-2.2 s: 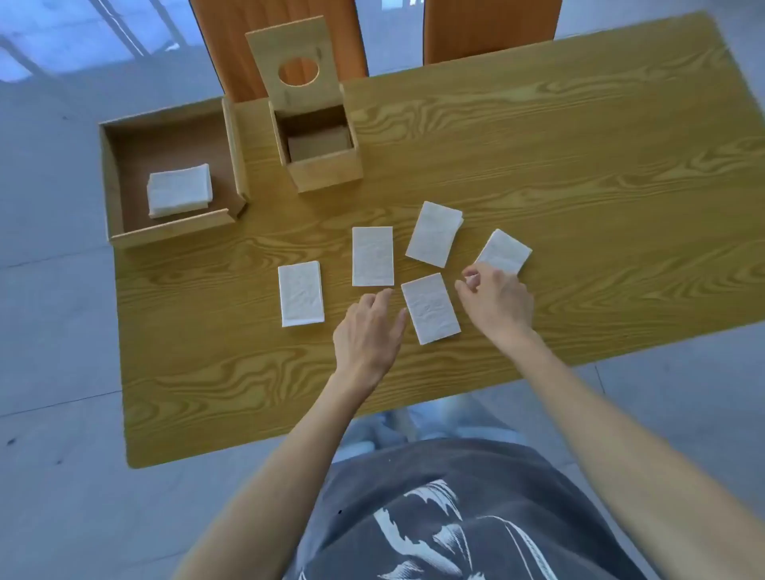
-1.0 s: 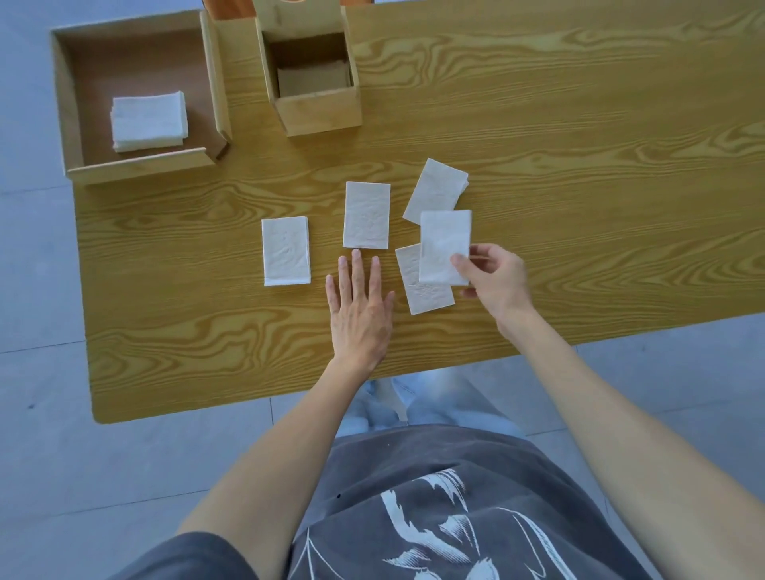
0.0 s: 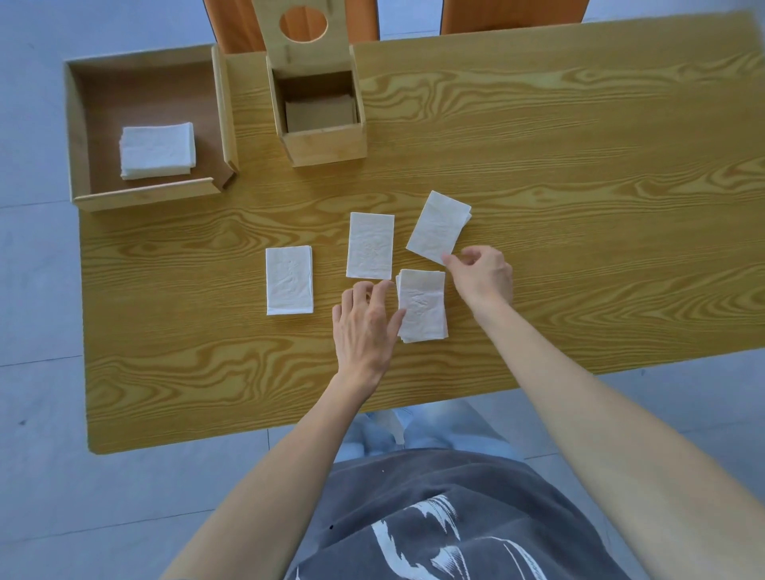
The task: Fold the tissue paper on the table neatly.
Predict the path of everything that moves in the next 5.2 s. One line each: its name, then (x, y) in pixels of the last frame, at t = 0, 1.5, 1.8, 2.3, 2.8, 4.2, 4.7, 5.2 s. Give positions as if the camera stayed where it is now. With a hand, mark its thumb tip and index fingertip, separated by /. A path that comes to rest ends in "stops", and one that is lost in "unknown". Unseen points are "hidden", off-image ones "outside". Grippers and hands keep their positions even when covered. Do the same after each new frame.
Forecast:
folded white tissue: (439, 227) (419, 306) (417, 310) (412, 315) (412, 315) hidden hidden hidden
folded white tissue: (371, 245) (371, 245) (371, 245) (371, 245) (362, 245) (393, 294) (366, 278) (366, 277)
left hand: (399, 310)/(384, 284) (392, 324)/(385, 300) (391, 325)/(383, 301) (367, 321)/(351, 289) (369, 320)/(347, 283) (326, 300)/(303, 275) (295, 280)/(259, 265) (298, 283)/(262, 276)
right hand: (446, 250)/(465, 251) (433, 313)/(444, 295) (427, 318)/(441, 305) (398, 256)/(412, 247) (368, 241)/(392, 239) (393, 288)/(418, 283) (380, 261)/(393, 259) (377, 269)/(393, 264)

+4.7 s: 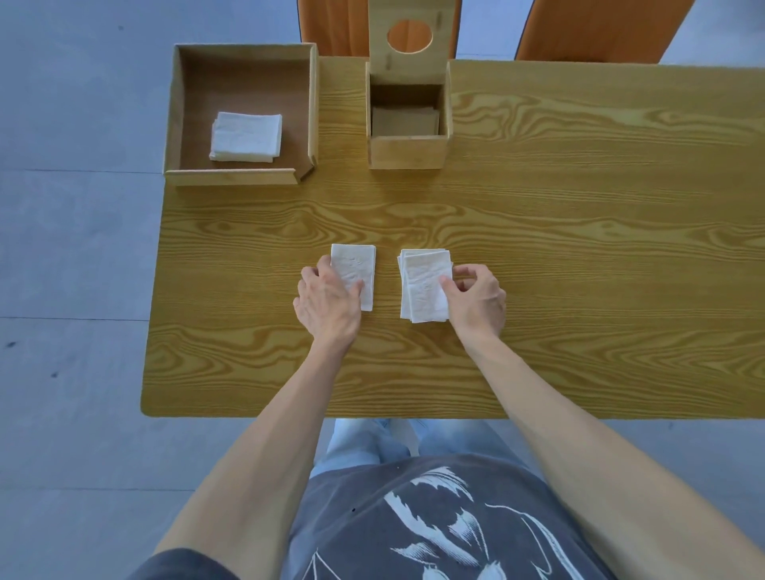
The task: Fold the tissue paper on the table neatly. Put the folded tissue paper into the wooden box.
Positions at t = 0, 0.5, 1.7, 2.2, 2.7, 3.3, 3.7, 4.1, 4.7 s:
folded white tissue: (353, 277) (353, 278) (429, 283) (429, 285) (427, 286) (419, 263) (419, 272) (421, 271) (421, 246)
left hand: (358, 278)/(325, 259) (361, 281)/(326, 270) (415, 278)/(409, 273) (410, 278)/(399, 272) (412, 288)/(399, 279) (414, 241)/(376, 224) (411, 260)/(402, 258) (408, 255)/(406, 252) (404, 242)/(402, 241)
right hand: (445, 271)/(456, 272) (440, 279)/(455, 277) (450, 274)/(452, 273) (452, 280)/(452, 284) (438, 285)/(439, 291) (429, 271)/(431, 259) (434, 282)/(433, 268) (439, 280)/(437, 267) (441, 250)/(448, 239)

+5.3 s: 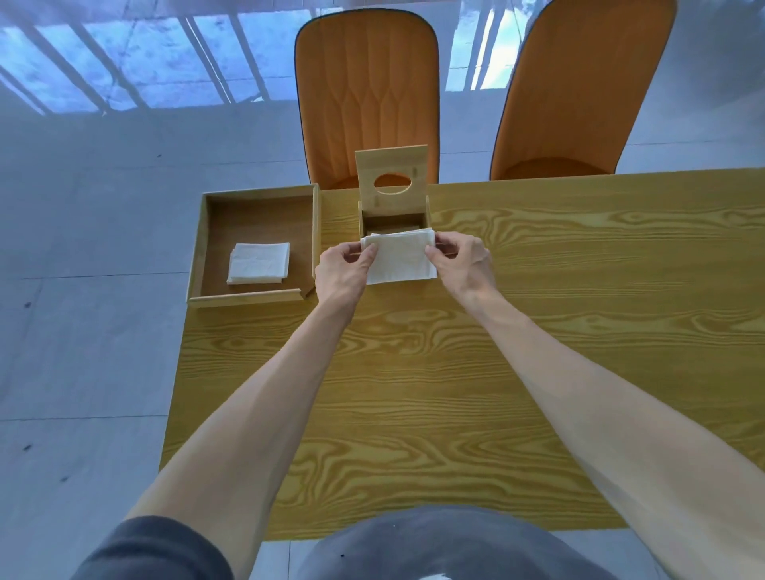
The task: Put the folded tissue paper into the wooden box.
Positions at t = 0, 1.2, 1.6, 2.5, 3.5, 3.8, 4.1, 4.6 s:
folded white tissue: (399, 257) (391, 242) stops
left hand: (375, 242)/(368, 245) (369, 246)/(353, 210) (364, 224)/(346, 227) (217, 262)/(217, 264) (234, 248)/(224, 246) (245, 267)/(231, 256) (242, 259)/(241, 247) (242, 268)/(244, 262)
right hand: (430, 245)/(429, 240) (427, 238)/(415, 222) (411, 219)/(429, 218) (309, 253)/(317, 247) (279, 249)/(282, 255) (275, 262)/(279, 258) (269, 256)/(271, 247) (277, 262)/(276, 251)

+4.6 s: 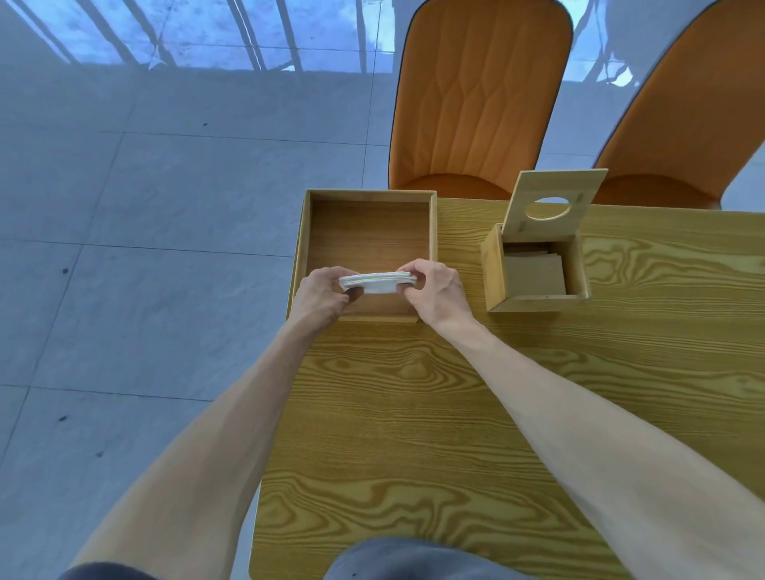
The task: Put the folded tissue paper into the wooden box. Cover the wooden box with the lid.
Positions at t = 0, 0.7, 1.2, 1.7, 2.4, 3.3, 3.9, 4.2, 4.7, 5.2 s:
stack of white tissues: (378, 282) (484, 288) (553, 279) (551, 268) (546, 277) (546, 277) (546, 277) (546, 277) hidden hidden
wooden box lid with oval hole: (550, 206) (550, 206) (550, 206) (550, 206) (550, 206) (550, 206) (551, 209) (560, 219) (558, 256) (552, 262)
left hand: (362, 287)/(361, 278) (462, 280)/(449, 268) (524, 269)/(503, 260) (522, 254)/(506, 256) (510, 274)/(489, 252) (532, 173)/(507, 182) (538, 174)/(521, 172) (544, 190)/(528, 193) (541, 279)/(524, 262) (532, 287)/(518, 272)
right hand: (403, 284)/(401, 271) (530, 277)/(511, 286) (594, 268)/(595, 251) (589, 254)/(590, 244) (575, 279)/(569, 239) (645, 181)/(641, 173) (617, 169)/(608, 172) (626, 189)/(618, 193) (610, 277)/(609, 270) (599, 283)/(596, 279)

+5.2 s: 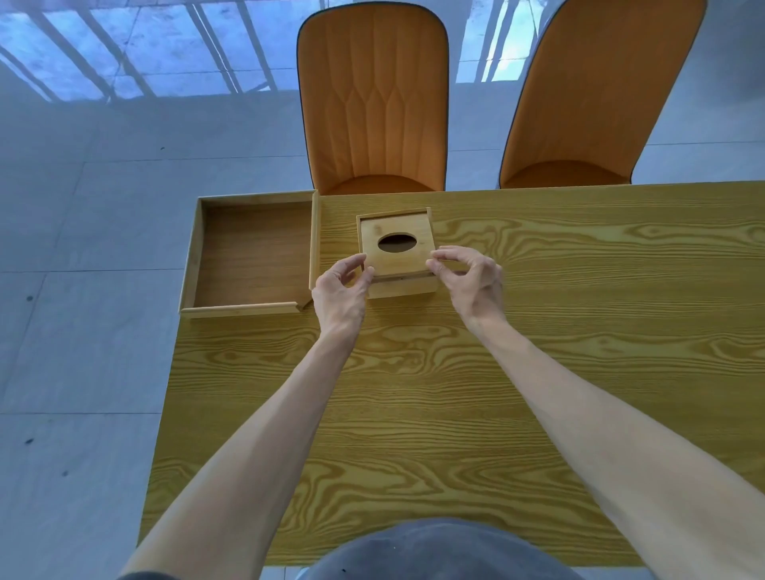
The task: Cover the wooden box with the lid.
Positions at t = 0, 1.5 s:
left hand: (372, 266)/(365, 254) (385, 250)/(373, 232)

